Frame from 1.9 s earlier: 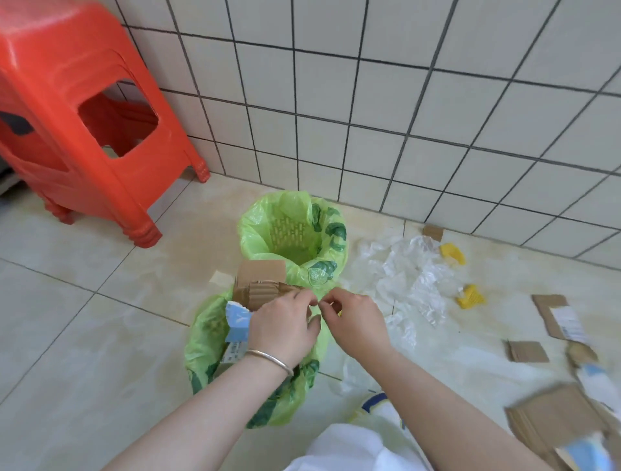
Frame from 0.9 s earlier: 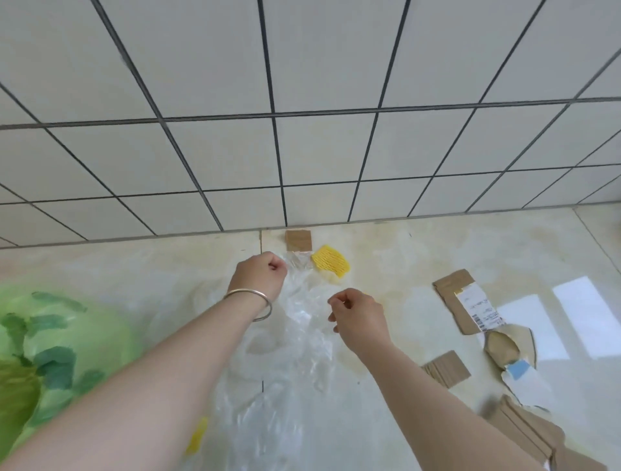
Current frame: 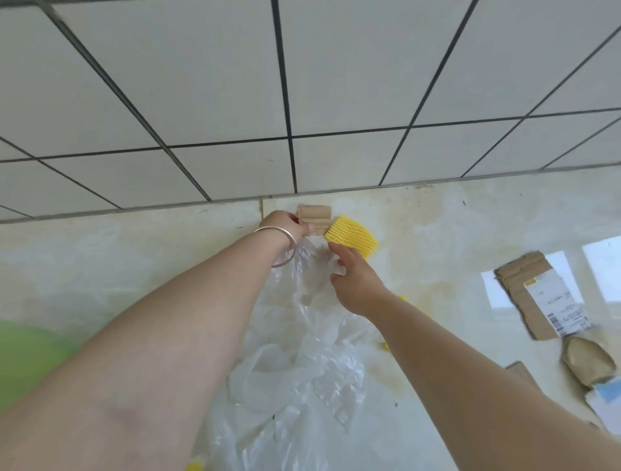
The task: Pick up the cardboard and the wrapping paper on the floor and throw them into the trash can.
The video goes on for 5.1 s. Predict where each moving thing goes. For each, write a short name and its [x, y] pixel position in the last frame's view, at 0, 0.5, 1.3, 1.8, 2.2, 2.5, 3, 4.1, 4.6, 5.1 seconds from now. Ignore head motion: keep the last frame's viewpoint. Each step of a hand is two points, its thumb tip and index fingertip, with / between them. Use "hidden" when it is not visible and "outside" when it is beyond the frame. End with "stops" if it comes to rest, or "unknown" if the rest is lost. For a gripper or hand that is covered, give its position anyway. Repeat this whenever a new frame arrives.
small square cardboard piece: [313, 218] [325, 223] outside outside outside outside outside hidden hidden hidden
left hand: [311, 226]/[303, 228] [322, 214]/[315, 228] outside/[543, 454] outside outside/[541, 459] outside outside outside unknown
right hand: [336, 272]/[328, 240] [357, 314]/[344, 287] outside outside outside outside outside outside unknown

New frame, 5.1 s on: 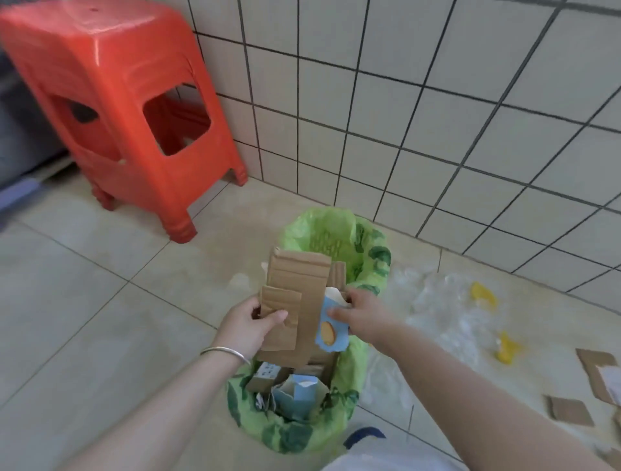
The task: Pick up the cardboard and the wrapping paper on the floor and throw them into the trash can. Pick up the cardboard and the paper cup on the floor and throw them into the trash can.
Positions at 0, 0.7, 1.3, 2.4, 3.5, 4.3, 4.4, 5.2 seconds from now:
small square cardboard piece: [280, 317] [284, 393] [277, 416] stops
long cardboard strip: [302, 306] [304, 376] [301, 379] hidden hidden hidden hidden hidden
blue printed wrapping paper: [332, 322] [327, 364] [323, 397] stops
large folded cardboard piece: outside outside outside outside outside outside outside [604, 432]
left hand: [286, 313]/[286, 309] [274, 384]/[269, 370] [295, 359]/[278, 341] outside outside/[572, 450] outside/[613, 468] [611, 446]/[588, 444] [580, 417]/[567, 407]
right hand: [327, 309]/[324, 301] [316, 395]/[315, 375] [314, 358]/[329, 372] outside outside outside outside outside

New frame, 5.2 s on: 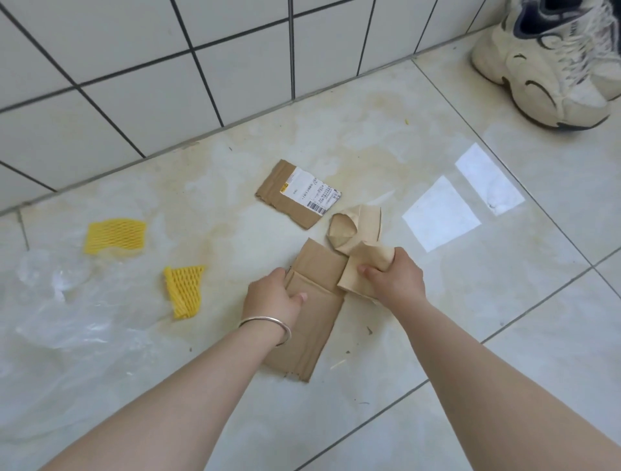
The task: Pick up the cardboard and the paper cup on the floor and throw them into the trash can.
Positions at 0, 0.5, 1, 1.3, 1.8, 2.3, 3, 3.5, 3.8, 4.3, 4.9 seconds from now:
large folded cardboard piece: [309, 309] [293, 240] [298, 203] [300, 208] [247, 272] hidden hidden hidden hidden hidden hidden
flattened tan paper cup: [366, 269] [367, 228] [348, 213] [348, 218] [313, 258] hidden hidden hidden hidden hidden hidden
cardboard piece with shipping label: [298, 193] [298, 193] [298, 193] [336, 202] [294, 235] outside hidden hidden hidden hidden outside
torn brown paper cup: [353, 228] [340, 243] hidden hidden hidden hidden hidden hidden hidden hidden hidden
white and blue paper scrap: [362, 260] [352, 257] [340, 247] [339, 252] [313, 300] outside hidden hidden hidden hidden hidden
left hand: [301, 289]/[286, 289] [283, 232]/[279, 232] [288, 192]/[269, 192] [293, 197]/[278, 199] [245, 252]/[232, 255] outside unknown
right hand: [362, 263]/[382, 260] [359, 219]/[372, 223] [347, 207]/[365, 211] [346, 215]/[360, 217] [311, 254]/[327, 247] outside unknown

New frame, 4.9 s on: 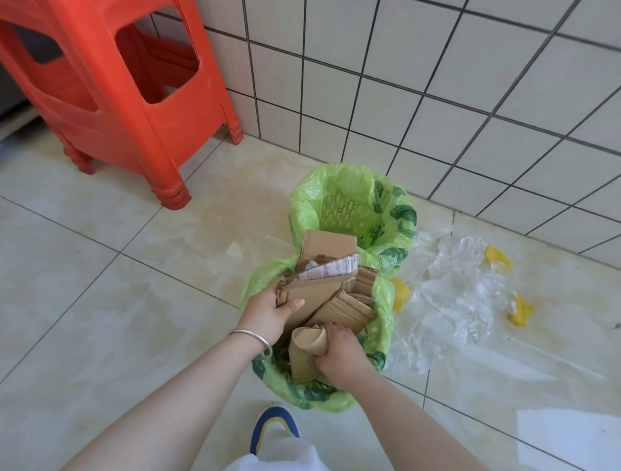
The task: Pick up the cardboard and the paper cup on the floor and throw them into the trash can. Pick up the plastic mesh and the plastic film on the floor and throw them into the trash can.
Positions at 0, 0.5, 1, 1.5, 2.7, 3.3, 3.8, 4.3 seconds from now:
large folded cardboard piece: [312, 294] [312, 300] [293, 314] [281, 315] hidden hidden hidden hidden
flattened tan paper cup: [307, 352] [307, 352] [290, 354] [269, 365] hidden hidden hidden hidden
cardboard piece with shipping label: [328, 268] [339, 284] [316, 294] [299, 296] hidden hidden hidden hidden
yellow plastic mesh sleeve: [400, 293] [400, 293] [400, 293] [400, 293] [398, 288] [404, 309] [423, 290] [458, 236]
clear plastic film: [412, 350] [412, 350] [412, 350] [412, 350] [412, 350] [430, 300] [463, 301] [510, 252]
left hand: [300, 301]/[294, 284] [305, 299]/[302, 268] [275, 312]/[278, 305] [285, 319]/[277, 266] [409, 298]/[391, 269] [410, 312]/[400, 301] [426, 296]/[424, 292] [462, 241]/[466, 225]
right hand: [318, 352]/[317, 331] [314, 377]/[324, 344] [317, 347]/[311, 322] [281, 338]/[296, 318] [430, 319]/[456, 308] [421, 320]/[423, 308] [468, 315]/[469, 313] [523, 252]/[523, 236]

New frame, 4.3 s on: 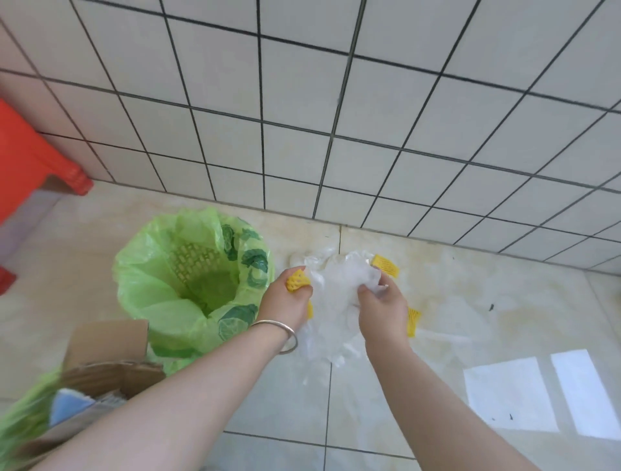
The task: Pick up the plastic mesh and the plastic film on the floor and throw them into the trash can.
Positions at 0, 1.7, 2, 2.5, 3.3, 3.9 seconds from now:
yellow plastic mesh sleeve: [298, 283] hidden hidden [208, 287] stops
clear plastic film: [335, 301] hidden hidden [221, 276] stops
clear plastic film: [326, 326] [326, 326] [326, 326] [326, 326] [326, 326] [312, 319]

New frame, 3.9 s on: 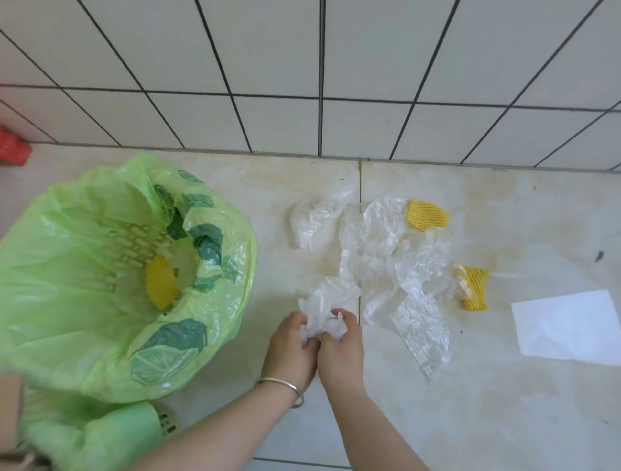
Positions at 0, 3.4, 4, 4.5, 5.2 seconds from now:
clear plastic film: [326, 307] [157, 290] stops
clear plastic film: [354, 223] [354, 223] [354, 223] [322, 212] [330, 200]
left hand: [316, 336]/[314, 334] [337, 247]/[350, 238] [284, 210]/[250, 206] [318, 238]/[309, 227] [334, 217]/[329, 224]
right hand: [325, 333]/[324, 305] [352, 248]/[349, 232] [321, 239]/[331, 200] [328, 248]/[321, 229] [345, 213]/[348, 190]

